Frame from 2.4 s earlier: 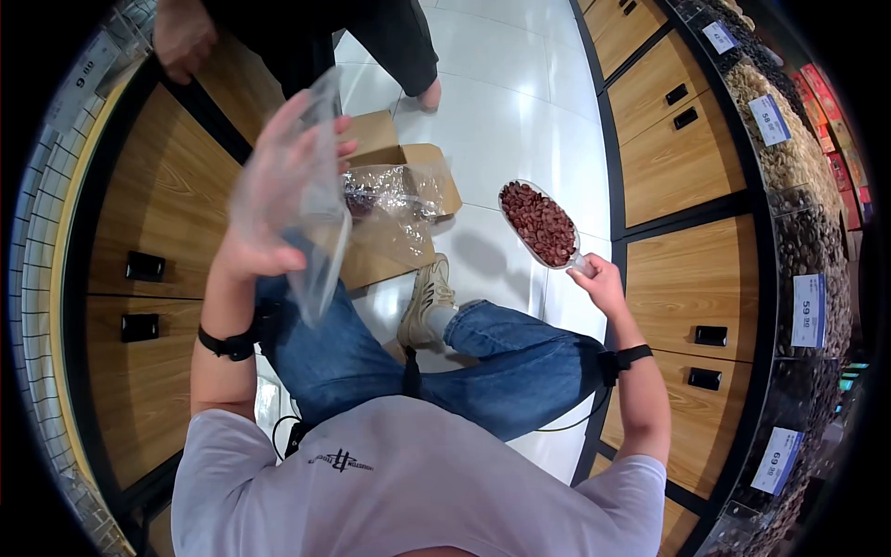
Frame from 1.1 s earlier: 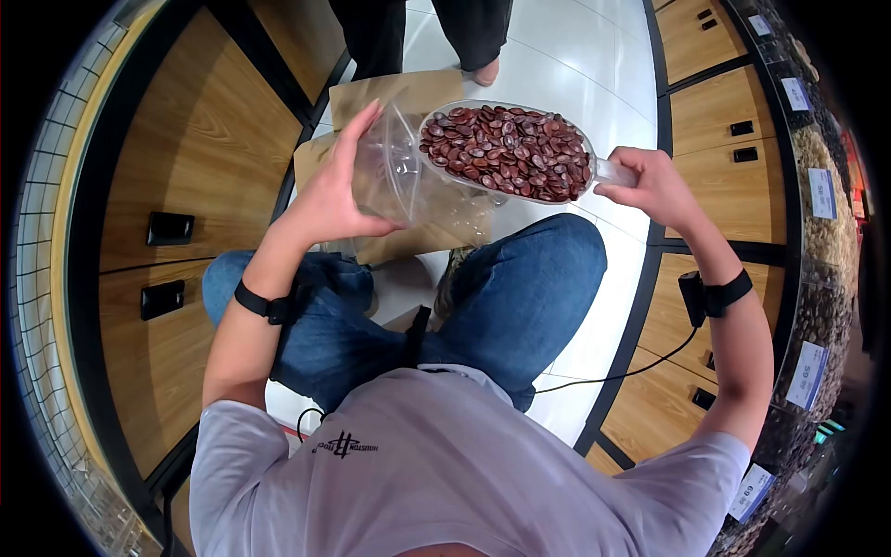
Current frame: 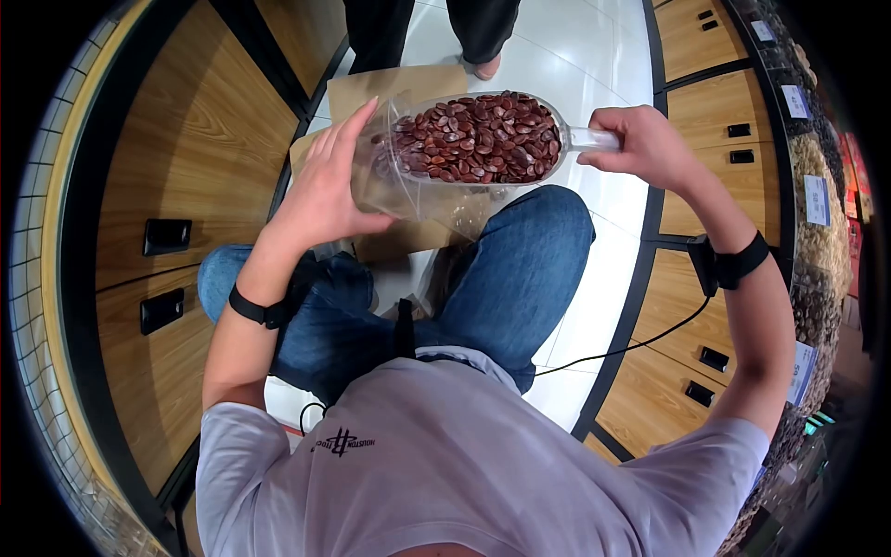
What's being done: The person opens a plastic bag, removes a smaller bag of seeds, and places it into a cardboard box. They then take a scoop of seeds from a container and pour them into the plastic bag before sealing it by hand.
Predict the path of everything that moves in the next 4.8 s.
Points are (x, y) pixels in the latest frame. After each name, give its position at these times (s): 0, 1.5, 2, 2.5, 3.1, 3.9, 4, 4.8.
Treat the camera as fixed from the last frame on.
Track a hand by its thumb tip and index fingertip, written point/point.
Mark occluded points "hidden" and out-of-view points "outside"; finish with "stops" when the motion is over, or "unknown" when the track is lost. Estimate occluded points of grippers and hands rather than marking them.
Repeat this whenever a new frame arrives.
clear zip pouch: (394, 164) (426, 175) (431, 179) (401, 148) (310, 137) (323, 142) (316, 141) (293, 124)
clear plastic scoop: (487, 139) (485, 157) (492, 158) (506, 125) (589, 171) (522, 197) (514, 192) (422, 159)
left hand: (380, 207)/(373, 98) (428, 210)/(430, 116) (444, 210)/(436, 114) (429, 178)/(390, 84) (287, 123)/(279, 54) (300, 143)/(280, 39) (284, 132)/(270, 37) (297, 123)/(240, 66)
right hand: (583, 154)/(611, 145) (575, 149)/(592, 126) (598, 162)/(616, 142) (660, 160)/(690, 128) (668, 224)/(689, 213) (561, 222)/(574, 214) (548, 218)/(561, 206) (459, 168)/(463, 167)

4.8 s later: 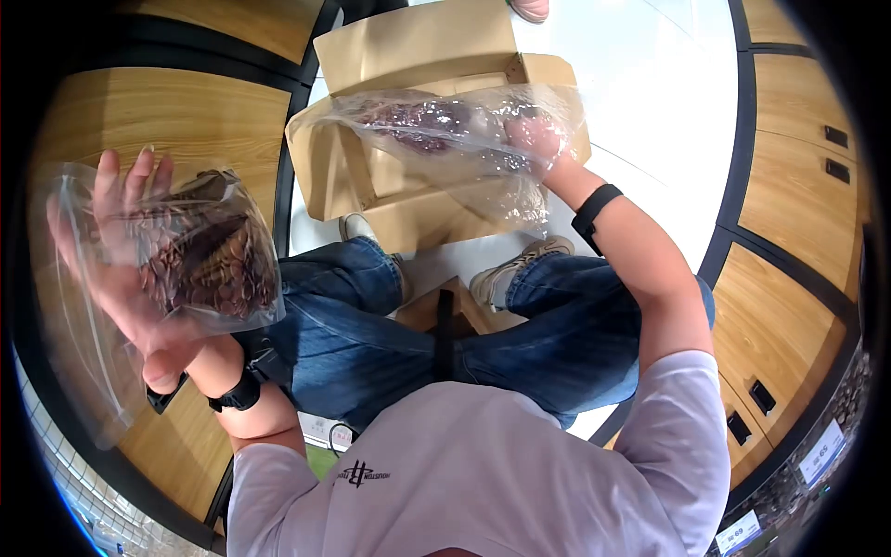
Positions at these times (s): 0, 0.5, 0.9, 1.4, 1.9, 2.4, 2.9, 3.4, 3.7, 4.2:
clear zip pouch: (170, 267) (170, 253) (175, 253) (153, 275) (134, 308) (162, 280) (328, 331) (574, 305) (596, 314) (535, 313)
clear plastic scoop: (459, 125) (438, 131) (413, 126) (424, 126) (469, 132) (531, 165) (587, 207) (698, 300) (743, 354) (693, 373)
left hand: (144, 374)/(75, 183) (155, 386)/(78, 187) (158, 370)/(81, 179) (156, 354)/(71, 189) (182, 400)/(63, 189) (212, 378)/(72, 145) (434, 412)/(151, 65) (577, 348)/(621, 158) (575, 356)/(642, 215) (531, 347)/(593, 204)
right hand: (512, 139)/(517, 136) (492, 144)/(496, 140) (449, 140)/(454, 136) (478, 149)/(485, 136) (520, 164)/(535, 152) (585, 206)/(598, 190) (618, 253)/(629, 242) (707, 361)/(718, 349) (741, 426)/(755, 409) (740, 457)/(762, 431)

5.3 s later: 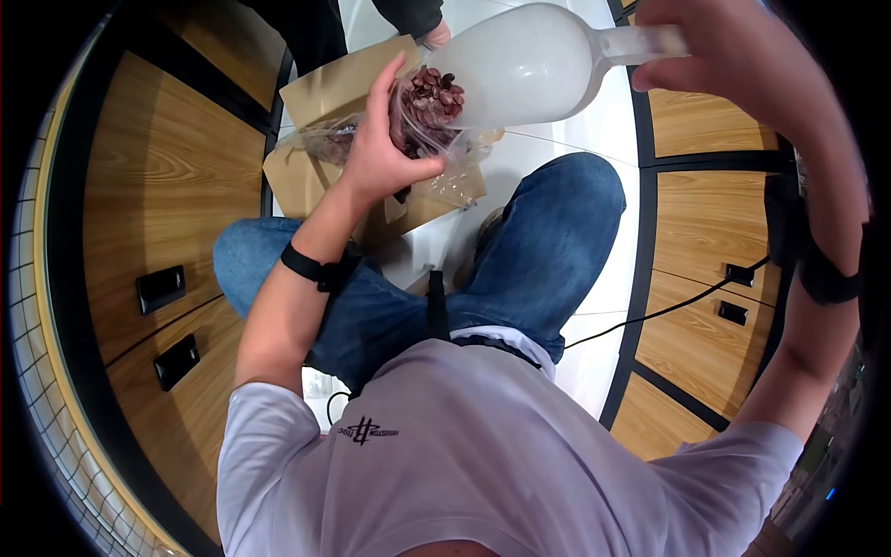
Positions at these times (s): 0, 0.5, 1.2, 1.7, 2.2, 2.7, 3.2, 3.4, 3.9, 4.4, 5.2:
clear zip pouch: (422, 125) (409, 105) (377, 96) (359, 99) (325, 108) (326, 93) (309, 91) (300, 107) (303, 119) (313, 122) (314, 126)
clear plastic scoop: (521, 67) (545, 58) (548, 153) (441, 143) (398, 148) (398, 135) stops
left hand: (442, 152)/(406, 56) (448, 137)/(384, 40) (411, 116)/(320, 36) (401, 127)/(308, 49) (369, 133)/(269, 71) (351, 116)/(287, 38) (307, 100)/(253, 23) (266, 116)/(247, 32) (264, 113)/(253, 42) (280, 112)/(270, 42) (268, 110)/(269, 41)
right hand: (652, 89)/(681, 51) (691, 85)/(716, 62) (607, 178)/(613, 161) (489, 161)/(497, 145) (428, 158)/(428, 147) (432, 138)/(432, 156) (368, 149)/(356, 157) (362, 147)/(351, 155) (359, 156)/(357, 168) (367, 158)/(363, 167) (376, 149)/(367, 160)

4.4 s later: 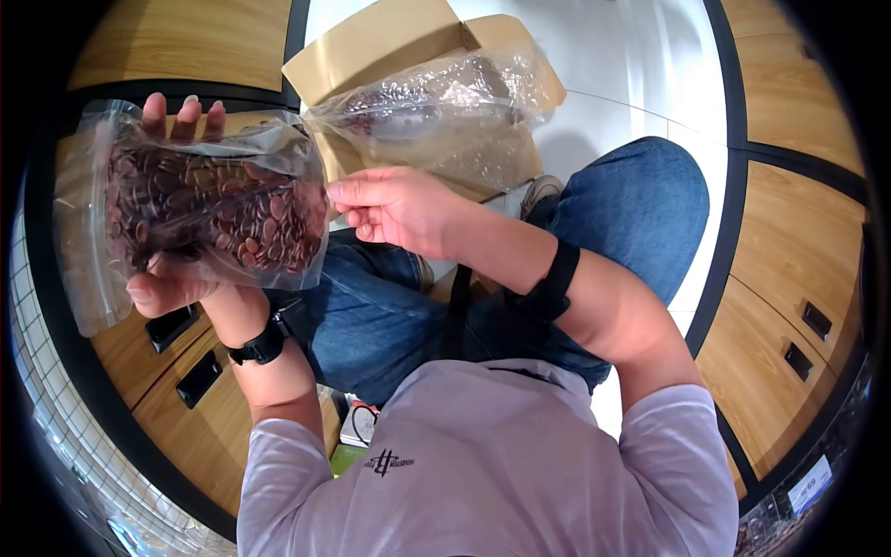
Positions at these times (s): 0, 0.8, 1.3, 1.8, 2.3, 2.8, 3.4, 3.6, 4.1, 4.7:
clear zip pouch: (202, 206) (207, 209) (210, 201) (205, 196) (207, 199) (203, 202) (199, 212) (197, 216) (188, 234) (190, 230)
left hand: (121, 276)/(134, 114) (106, 290)/(133, 113) (120, 274)/(146, 99) (102, 287)/(133, 101) (94, 286)/(129, 104) (100, 314)/(123, 115) unknown
right hand: (333, 184)/(335, 192) (342, 171)/(334, 187) (349, 167)/(340, 169) (353, 165)/(344, 170) (349, 184)/(342, 172) (351, 192)/(340, 179) (343, 210)/(329, 204) (349, 197)/(333, 194) (334, 208)/(321, 205) (327, 208)/(304, 202)

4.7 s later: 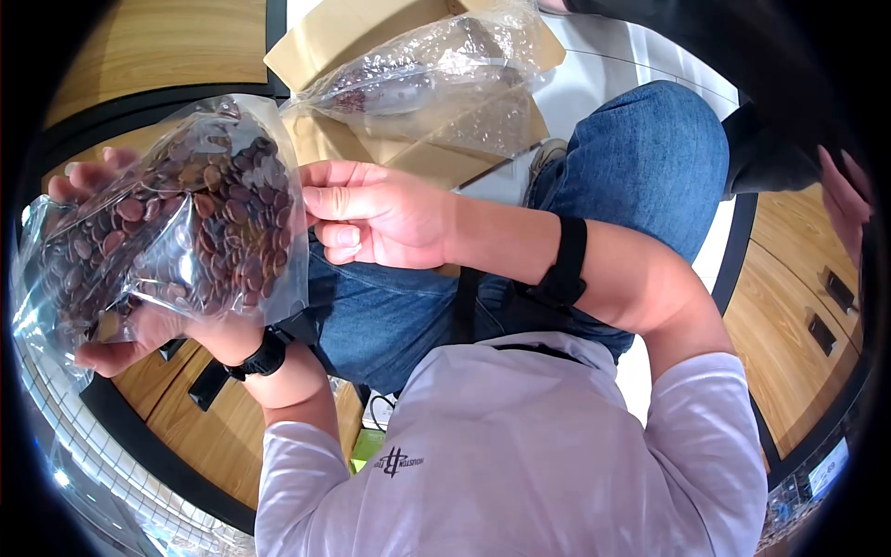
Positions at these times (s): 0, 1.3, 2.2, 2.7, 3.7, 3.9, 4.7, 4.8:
clear zip pouch: (170, 234) (146, 285) (140, 342) (133, 328) (122, 234) (133, 188) (166, 103) (167, 99)
left hand: (81, 369)/(66, 192) (102, 412)/(52, 243) (132, 505)/(40, 344) unknown
right hand: (309, 189)/(285, 187) (296, 215)/(299, 208) (254, 209)/(244, 232) (273, 210)/(263, 230) (269, 166)/(265, 168) (271, 129)/(274, 129) (297, 51)/(281, 28) (300, 55)/(287, 25)

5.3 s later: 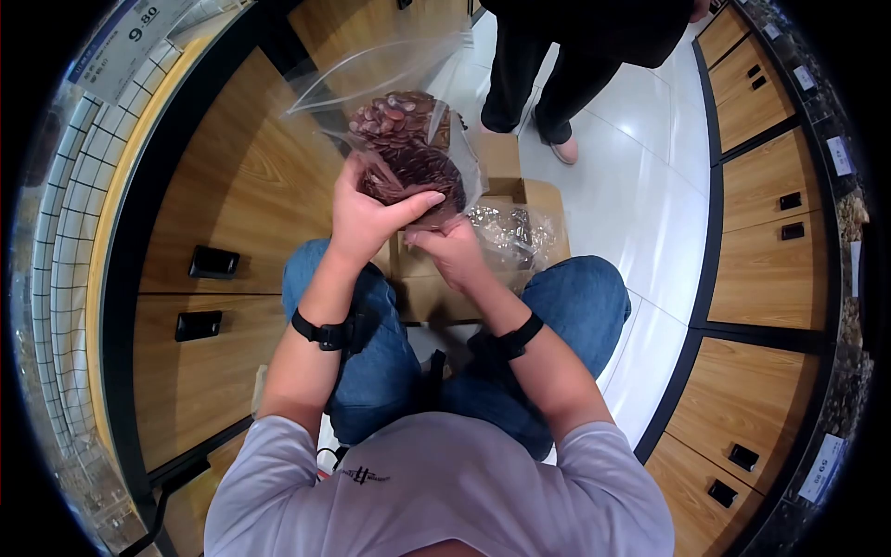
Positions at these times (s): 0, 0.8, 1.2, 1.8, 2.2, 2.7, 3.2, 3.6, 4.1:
clear zip pouch: (401, 136) (301, 217) (318, 240) (202, 320) (200, 332) (200, 341) (198, 337) (206, 292) (302, 213)
large crinkled clear plastic bag: (508, 237) (508, 237) (508, 237) (467, 234) (469, 220) (476, 204) (450, 204) (464, 221) (476, 280)
left hand: (433, 194)/(400, 146) (303, 245)/(279, 195) (326, 270)/(294, 215) (242, 346)/(220, 327) (236, 357)/(210, 332) (231, 363)/(218, 350) (232, 363)/(211, 342) (247, 329)/(218, 297) (329, 262)/(302, 212)
right hand: (412, 225)/(408, 200) (397, 253)/(396, 236) (404, 257)/(407, 246) (521, 241)/(562, 218) (521, 186)/(525, 185) (522, 138)/(521, 136) (504, 132)/(508, 131) (515, 163)/(532, 157) (391, 211)/(393, 184)

